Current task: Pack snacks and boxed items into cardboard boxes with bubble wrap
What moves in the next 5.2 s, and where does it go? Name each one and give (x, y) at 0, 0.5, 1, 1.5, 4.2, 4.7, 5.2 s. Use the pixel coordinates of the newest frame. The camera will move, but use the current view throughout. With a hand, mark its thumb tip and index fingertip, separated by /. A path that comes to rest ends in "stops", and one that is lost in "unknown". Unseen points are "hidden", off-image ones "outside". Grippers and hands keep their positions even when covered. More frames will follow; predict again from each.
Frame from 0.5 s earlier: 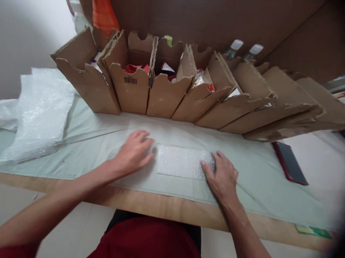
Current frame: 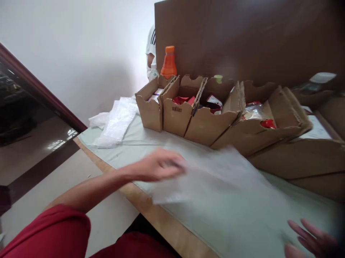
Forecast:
small bubble wrap sheet: (210, 183) (113, 127) hidden hidden hidden (116, 129) (146, 145)
cardboard box with red snack packets: outside outside outside outside (339, 194) stops
left hand: (183, 172)/(185, 173) (119, 119)/(113, 113) (210, 201)/(217, 189) (213, 206)/(222, 195) (148, 167)/(152, 162) (124, 142)/(125, 138) (151, 164)/(154, 166)

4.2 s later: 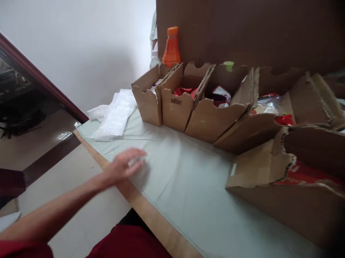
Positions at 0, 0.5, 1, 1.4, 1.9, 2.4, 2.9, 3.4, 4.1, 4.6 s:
small bubble wrap sheet: hidden (112, 122) (137, 140) (184, 211) (190, 207) (189, 206) (188, 203) (189, 207) outside hidden
cardboard box with red snack packets: (294, 179) (294, 179) (294, 179) (294, 179) (294, 179) (294, 179) (294, 179) (294, 179) (294, 179) outside
left hand: (140, 162)/(146, 157) (121, 136)/(121, 132) (143, 159)/(146, 161) outside (169, 215)/(180, 200) (171, 235)/(181, 230) (176, 214)/(179, 204) (181, 190)/(181, 184) (208, 247)/(206, 203) (292, 220)/(332, 242)

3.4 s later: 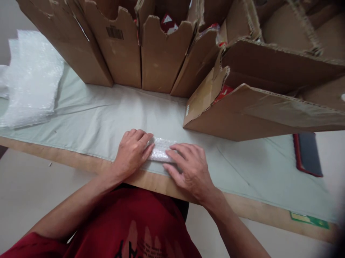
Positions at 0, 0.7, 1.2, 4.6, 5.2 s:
small bubble wrap sheet: (160, 150) (186, 171) outside hidden (340, 155)
cardboard box with red snack packets: (259, 97) (259, 97) (268, 111) hidden outside
left hand: (151, 141)/(151, 136) (176, 168)/(172, 140) (227, 121)/(247, 123) (238, 213)/(287, 210) (220, 181)/(241, 174)
right hand: (165, 159)/(166, 152) (197, 178)/(191, 167) outside unknown

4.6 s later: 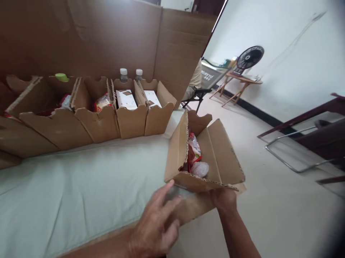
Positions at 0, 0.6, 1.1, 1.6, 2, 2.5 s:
cardboard box with red snack packets: hidden (195, 128) (184, 104) (176, 96) stops
cardboard box with white carton: (157, 108) (157, 108) (157, 108) (157, 108) (162, 121) (148, 189)
left hand: (170, 218)/(182, 192) (158, 195)/(167, 179) (157, 194)/(168, 183) (158, 194)/(168, 184) (145, 192)/(151, 173) (102, 228)/(89, 201)

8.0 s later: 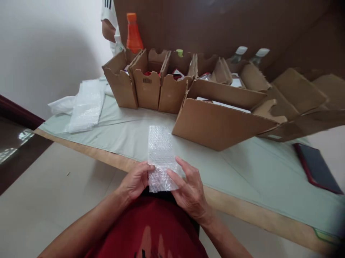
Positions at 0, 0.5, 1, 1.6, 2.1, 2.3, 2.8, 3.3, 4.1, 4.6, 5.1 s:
small bubble wrap sheet: (162, 159) (160, 154) (157, 153) (160, 155) (159, 155) (159, 152) (150, 174) (156, 185) (185, 190) (282, 80) (193, 107)
left hand: (159, 167)/(160, 165) (149, 174)/(147, 157) (150, 172)/(152, 162) (147, 166)/(150, 160) (148, 163)/(152, 159) (147, 158)/(148, 153) (149, 179)/(151, 169) (154, 188)/(156, 178) (177, 199)/(191, 194) (190, 108)/(201, 95) (186, 114)/(186, 93)
right hand: (176, 178)/(167, 172) (163, 169)/(160, 164) (165, 177)/(160, 174) (166, 179)/(162, 171) (168, 167)/(165, 159) (163, 166)/(159, 161) (160, 178)/(159, 173) (155, 196)/(160, 177) (196, 196)/(188, 191) (315, 75)/(304, 68) (198, 104)/(193, 107)

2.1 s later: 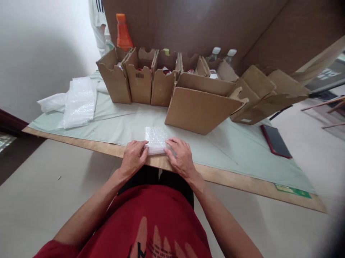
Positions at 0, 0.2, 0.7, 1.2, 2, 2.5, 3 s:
small bubble wrap sheet: (157, 140) (157, 138) (151, 154) (157, 161) (182, 164) (244, 68) (183, 97)
left hand: (148, 148)/(151, 144) (146, 144)/(147, 140) (151, 156)/(151, 150) (156, 164)/(156, 157) (176, 172)/(186, 167) (181, 94)/(190, 83) (178, 101)/(177, 83)
right hand: (166, 149)/(162, 144) (160, 150)/(157, 146) (160, 157)/(158, 154) (158, 169)/(160, 156) (191, 166)/(184, 164) (262, 63)/(256, 59) (187, 94)/(183, 97)

